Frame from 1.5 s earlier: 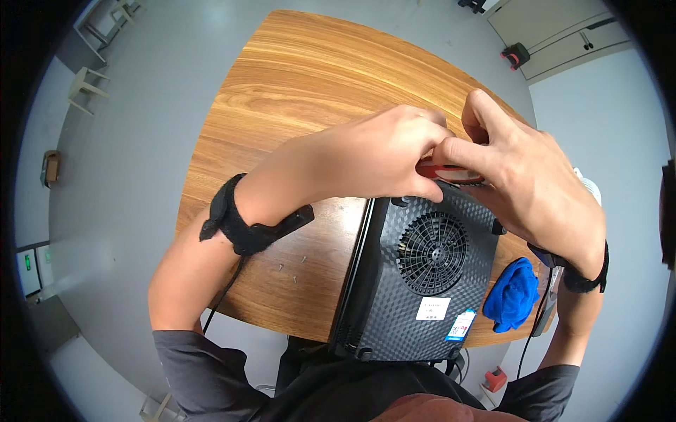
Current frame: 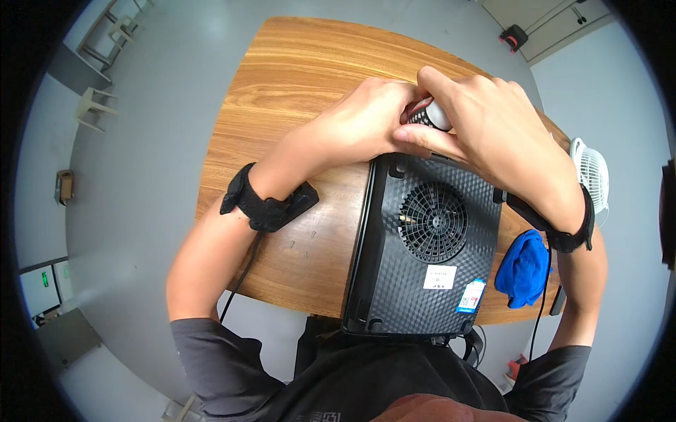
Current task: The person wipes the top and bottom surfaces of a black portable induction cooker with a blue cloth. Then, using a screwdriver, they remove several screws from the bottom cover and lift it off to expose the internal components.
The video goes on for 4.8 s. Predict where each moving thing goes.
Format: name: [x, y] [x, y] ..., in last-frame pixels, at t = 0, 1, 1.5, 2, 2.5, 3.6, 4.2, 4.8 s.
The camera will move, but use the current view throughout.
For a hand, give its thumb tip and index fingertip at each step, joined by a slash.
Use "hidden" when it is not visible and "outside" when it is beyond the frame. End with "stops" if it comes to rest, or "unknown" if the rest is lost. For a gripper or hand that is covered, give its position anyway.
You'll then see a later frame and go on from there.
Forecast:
red, white and black screwdriver: [425, 116] [425, 123] [422, 117] [416, 112] [416, 111] [425, 123] [427, 123] [428, 130]
left hand: [429, 150]/[413, 116] [416, 143]/[410, 123] [414, 140]/[399, 124] [415, 145]/[400, 120] [410, 138]/[392, 125] [413, 149]/[404, 129] [420, 148]/[403, 126] [424, 155]/[408, 130]
right hand: [423, 134]/[437, 100] [423, 134]/[434, 106] [417, 135]/[430, 100] [416, 129]/[434, 103] [418, 131]/[431, 99] [431, 139]/[429, 116] [425, 137]/[433, 108] [429, 151]/[432, 115]

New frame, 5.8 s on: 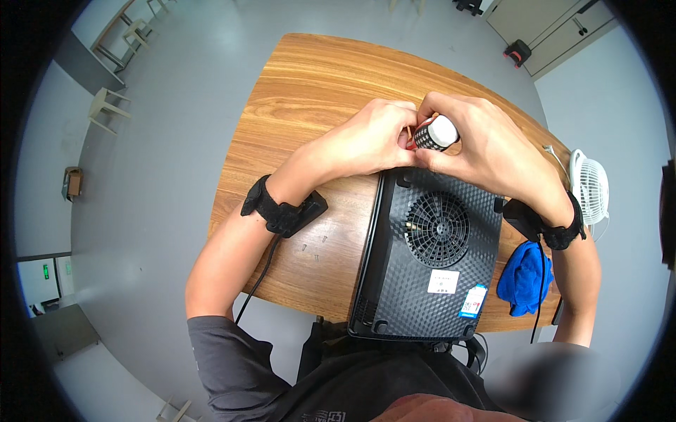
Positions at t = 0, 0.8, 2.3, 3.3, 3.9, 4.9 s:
red, white and black screwdriver: [429, 135] [429, 131] [437, 146] [436, 126] [450, 128] [505, 168]
left hand: [423, 159]/[409, 138] [418, 153]/[416, 133] [424, 166]/[417, 141] [430, 159]/[414, 133] [385, 153]/[384, 152] [384, 154]/[377, 155]
right hand: [428, 152]/[429, 122] [428, 149]/[431, 120] [444, 163]/[435, 135] [419, 134]/[445, 124] [436, 125]/[465, 117] [500, 169]/[518, 161]

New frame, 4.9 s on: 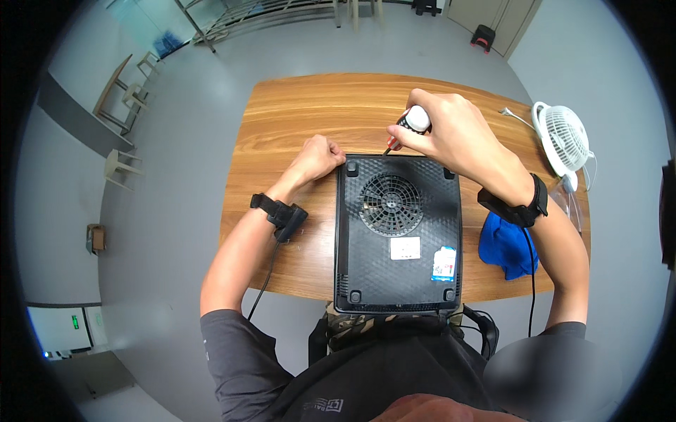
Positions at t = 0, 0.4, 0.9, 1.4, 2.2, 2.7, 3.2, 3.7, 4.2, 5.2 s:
red, white and black screwdriver: [405, 129] [425, 136] [429, 139] [412, 130] [355, 127] [357, 128] [365, 130] [362, 143] [362, 137] [364, 129]
left hand: [342, 158]/[338, 160] [344, 158]/[338, 160] [344, 158]/[336, 160] [344, 151]/[339, 158] [337, 154]/[331, 160] [340, 156]/[348, 152] [350, 152]/[352, 136] [357, 158]/[346, 144] [361, 154]/[353, 136] [365, 151]/[357, 128]
right hand: [395, 130]/[420, 119] [418, 141]/[442, 129] [422, 144]/[445, 132] [403, 134]/[427, 123] [339, 130]/[361, 117] [334, 132]/[369, 118] [338, 135]/[372, 120] [357, 148]/[337, 133] [342, 142]/[349, 124] [343, 137]/[355, 120]

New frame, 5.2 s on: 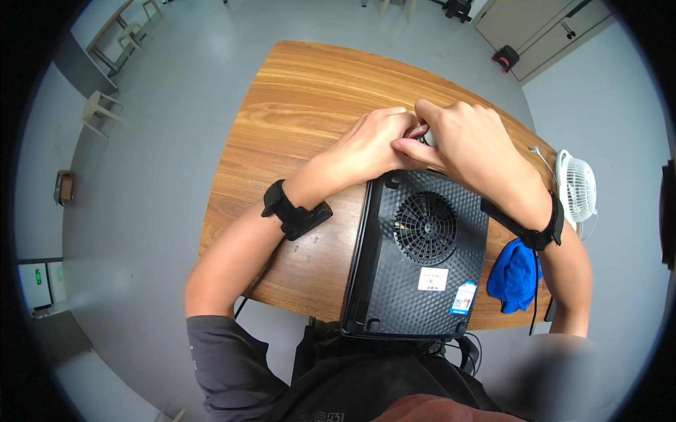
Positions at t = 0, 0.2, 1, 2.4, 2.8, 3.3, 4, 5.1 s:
red, white and black screwdriver: [419, 134] [416, 142] [409, 135] [359, 235] [386, 267] [342, 329] stops
left hand: [418, 163]/[413, 131] [416, 169]/[406, 144] [403, 162]/[401, 144] [306, 172]/[310, 161] [340, 180]/[345, 161] [362, 151]/[359, 154] [358, 141]/[360, 146] [370, 132]/[376, 135]
right hand: [410, 144]/[425, 126] [414, 153]/[417, 129] [416, 154]/[421, 126] [378, 177]/[406, 175] [381, 171]/[396, 179] [384, 170]/[390, 169] [391, 164]/[398, 174] [393, 162]/[401, 172]

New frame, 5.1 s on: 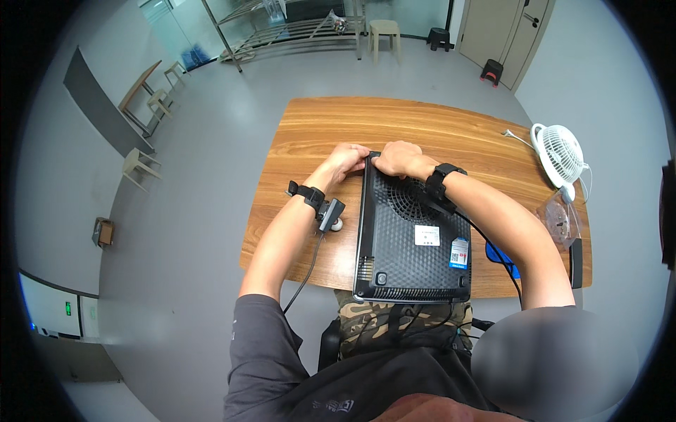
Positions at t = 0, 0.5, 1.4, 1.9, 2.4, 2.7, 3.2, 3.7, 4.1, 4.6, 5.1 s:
right hand: [380, 161]/[390, 170] [370, 164]/[395, 172] [370, 164]/[398, 174] [372, 164]/[394, 173] [372, 164]/[395, 173] [371, 165]/[394, 173] [371, 166]/[393, 172] [372, 165]/[394, 172] [369, 166]/[395, 176] [371, 166]/[393, 173] [370, 144]/[383, 142]

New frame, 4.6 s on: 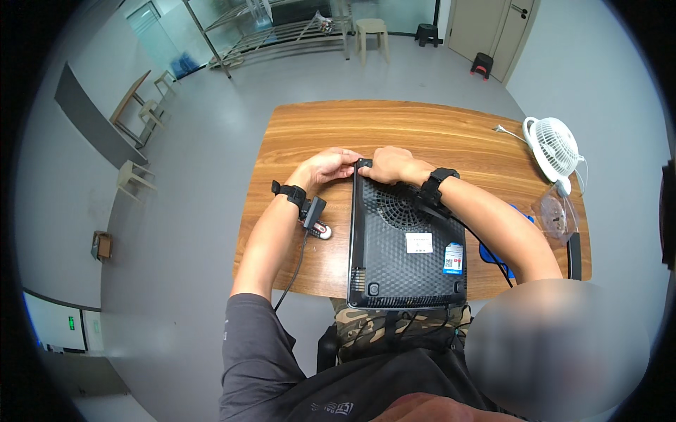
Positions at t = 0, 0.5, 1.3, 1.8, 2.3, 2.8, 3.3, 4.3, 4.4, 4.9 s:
small metal screw: hidden hidden [361, 161] [360, 161] [365, 163] [365, 166] [365, 167] [378, 151] [377, 153] hidden
left hand: [357, 155]/[363, 160] [359, 156]/[361, 159] [360, 162]/[363, 159] [360, 164]/[365, 161] [363, 167]/[367, 166] [362, 167]/[365, 164] [363, 168]/[366, 164] [362, 162]/[362, 166] [357, 160]/[362, 163] [328, 180]/[335, 175]
right hand: [359, 172]/[382, 177] [358, 149]/[371, 146] [364, 160]/[364, 157] [367, 161]/[370, 156] [368, 156]/[369, 158] [366, 166]/[368, 164] [364, 169]/[370, 166] [382, 148]/[386, 150] [381, 149]/[385, 151] [325, 180]/[329, 183]

